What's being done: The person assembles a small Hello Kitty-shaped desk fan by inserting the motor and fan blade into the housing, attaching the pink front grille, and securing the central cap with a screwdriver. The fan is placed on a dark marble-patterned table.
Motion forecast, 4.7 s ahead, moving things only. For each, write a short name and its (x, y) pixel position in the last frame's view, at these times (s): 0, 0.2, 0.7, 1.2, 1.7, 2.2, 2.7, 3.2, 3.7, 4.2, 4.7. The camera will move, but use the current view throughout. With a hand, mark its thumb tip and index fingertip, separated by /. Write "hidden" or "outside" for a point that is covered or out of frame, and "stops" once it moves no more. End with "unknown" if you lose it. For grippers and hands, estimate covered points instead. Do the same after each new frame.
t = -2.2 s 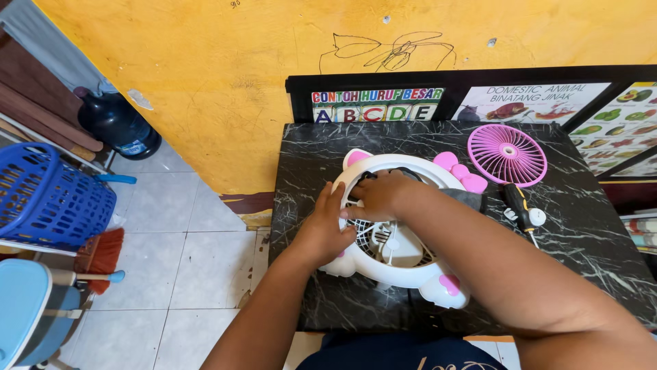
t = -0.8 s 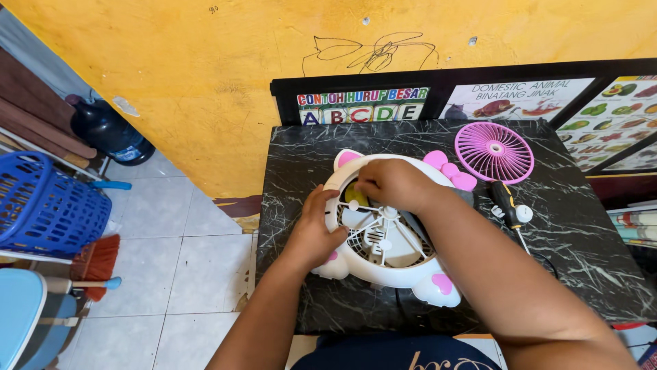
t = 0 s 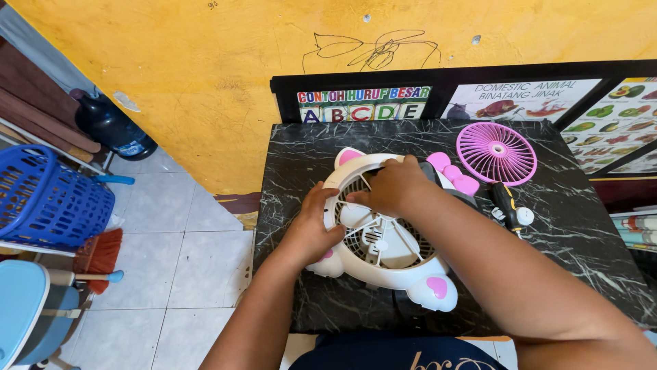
grey and yellow cleaning cloth: (436, 182) (434, 185) (433, 220) (438, 225) (439, 225) (439, 216) (408, 289) (439, 257) (424, 272) (472, 256) (474, 287)
left hand: (340, 231)/(333, 192) (341, 230)/(334, 192) (343, 231)/(336, 193) (343, 233)/(338, 193) (345, 231)/(339, 194) (344, 229)/(338, 191) (345, 230)/(338, 193) (342, 230)/(332, 193) (342, 234)/(331, 196) (342, 237)/(326, 203) (352, 238)/(330, 202)
right hand: (351, 204)/(385, 197) (345, 207)/(380, 197) (384, 184)/(391, 174) (400, 205)/(416, 186) (407, 199)/(426, 185) (439, 210)/(437, 195) (435, 317)/(423, 309) (462, 264)/(451, 253) (442, 303)/(432, 292) (472, 285)/(462, 266) (488, 258)/(486, 249)

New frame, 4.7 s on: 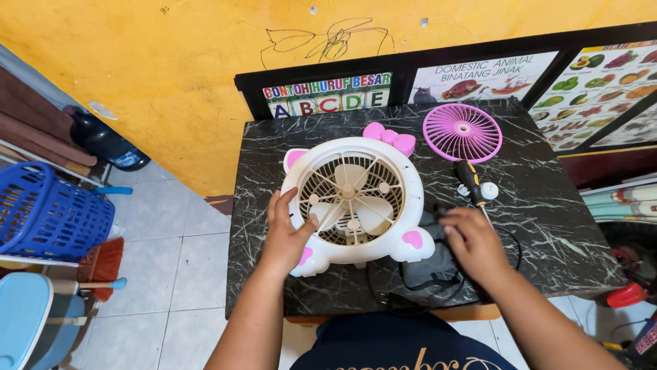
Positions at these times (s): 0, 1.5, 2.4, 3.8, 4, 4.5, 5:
white and pink Hello Kitty fan: (352, 198) (387, 199) (371, 190) (397, 198) (397, 198) (401, 202) (405, 196)
grey and yellow cleaning cloth: (431, 257) (445, 263) (443, 246) (438, 247) (438, 247) (440, 246) (435, 237)
left hand: (315, 221)/(293, 189) (342, 244)/(313, 221) (336, 235)/(282, 202) (367, 255)/(318, 203) (370, 256)/(317, 206) (366, 245)/(322, 202) (376, 200)/(390, 175)
right hand: (447, 229)/(444, 221) (455, 230)/(463, 180) (439, 268)/(442, 240) (402, 208)/(429, 167) (402, 206)/(432, 172) (406, 212)/(412, 177) (406, 202)/(412, 167)

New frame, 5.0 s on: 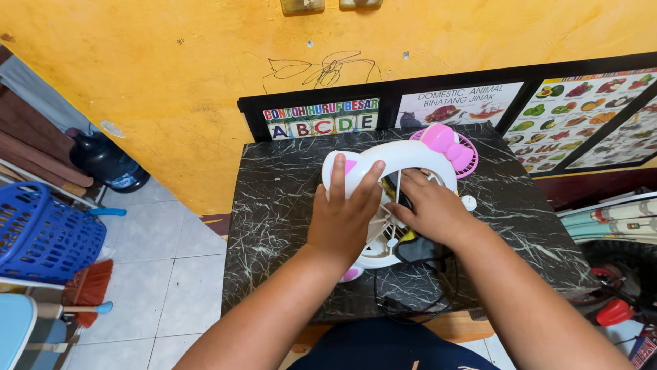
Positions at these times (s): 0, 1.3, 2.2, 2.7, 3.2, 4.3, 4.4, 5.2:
white and pink Hello Kitty fan: (390, 200) (393, 199) (395, 198) (395, 198) (394, 198) (395, 201) (396, 201) (375, 204)
grey and yellow cleaning cloth: (417, 236) (415, 230) (417, 234) (417, 233) (417, 232) (417, 237) (417, 238) (474, 219)
left hand: (364, 205)/(377, 181) (369, 196)/(367, 195) (377, 186)/(375, 177) (377, 185)/(377, 177) (372, 187)/(372, 182) (375, 192)/(373, 188) (375, 192)/(373, 189) (331, 192)/(343, 186)
right hand: (392, 208)/(397, 177) (396, 199)/(407, 191) (388, 204)/(404, 200) (391, 202)/(399, 180) (391, 203)/(396, 180) (389, 206)/(397, 193) (390, 206)/(401, 194) (493, 203)/(501, 197)

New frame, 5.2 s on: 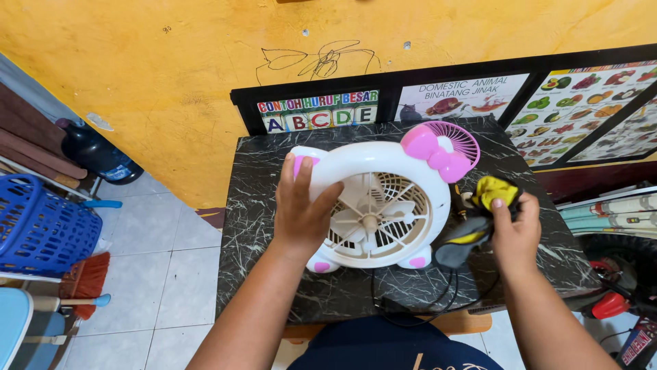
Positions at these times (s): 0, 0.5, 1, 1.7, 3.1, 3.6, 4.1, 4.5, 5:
white and pink Hello Kitty fan: (374, 203) (364, 198) (361, 194) (360, 192) (370, 190) stops
grey and yellow cleaning cloth: (477, 218) (444, 213) (436, 218) (433, 216) (402, 206) (404, 210) stops
left hand: (328, 190)/(340, 184) (311, 196)/(325, 182) (307, 196)/(318, 185) (311, 195)/(314, 190) (337, 188)/(344, 170) (350, 190)/(354, 175) (342, 190)/(345, 181) (348, 186)/(349, 181) (341, 191)/(349, 179)
right hand: (498, 200)/(506, 195) (444, 204)/(446, 192) (418, 218)/(433, 183) (418, 215)/(431, 184) (369, 198)/(382, 175) (368, 190)/(379, 157) (365, 187)/(375, 161) (368, 190)/(382, 176) (371, 190)/(386, 178)

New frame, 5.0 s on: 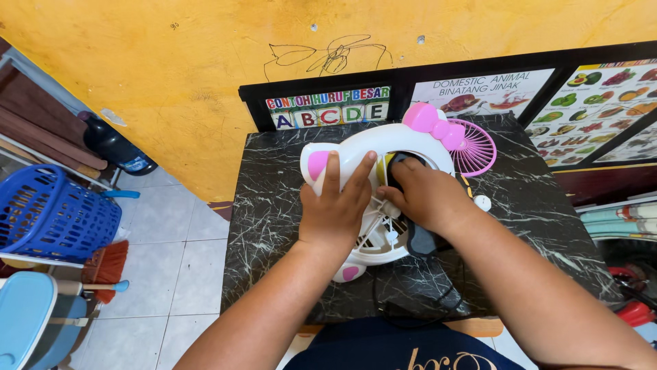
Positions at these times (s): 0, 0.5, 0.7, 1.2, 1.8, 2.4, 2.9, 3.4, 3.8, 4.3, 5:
right hand: (381, 192)/(397, 179) (377, 189)/(394, 175) (376, 193)/(384, 175) (376, 191)/(393, 182) (383, 201)/(383, 184) (380, 194)/(390, 181) (376, 186)/(391, 177) (378, 183)/(395, 171) (376, 188)/(389, 171) (377, 190)/(391, 169) (372, 181)/(386, 163)

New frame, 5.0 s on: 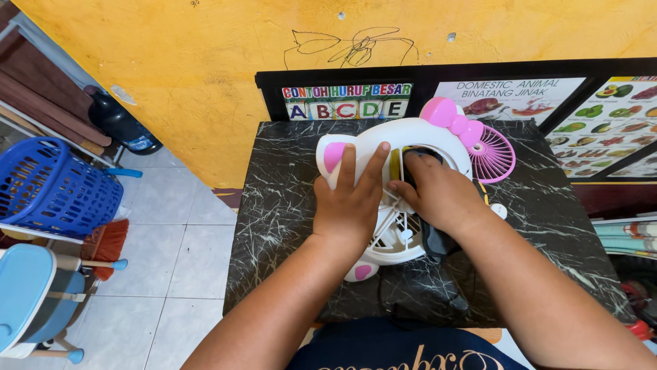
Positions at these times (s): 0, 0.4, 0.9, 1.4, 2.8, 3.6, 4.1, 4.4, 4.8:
white and pink Hello Kitty fan: (397, 189) (400, 190) (410, 199) (421, 208) (391, 193) (372, 190) (390, 203) (395, 207) (390, 202)
grey and yellow cleaning cloth: (426, 216) (427, 218) (447, 203) (435, 228) (453, 230) hidden hidden hidden hidden
left hand: (362, 195)/(372, 174) (363, 193)/(381, 165) (375, 209)/(339, 158) (380, 221)/(351, 168) (344, 212)/(308, 168) (321, 205)/(276, 167) (339, 223)/(302, 187) (341, 227)/(306, 198) (338, 222)/(298, 193)
right hand: (390, 184)/(405, 165) (396, 185)/(409, 172) (444, 197)/(450, 174) (437, 190)/(440, 182) (465, 197)/(471, 187) (449, 205)/(447, 191) (504, 205)/(503, 196) (488, 206)/(487, 198) (486, 199)/(488, 188)

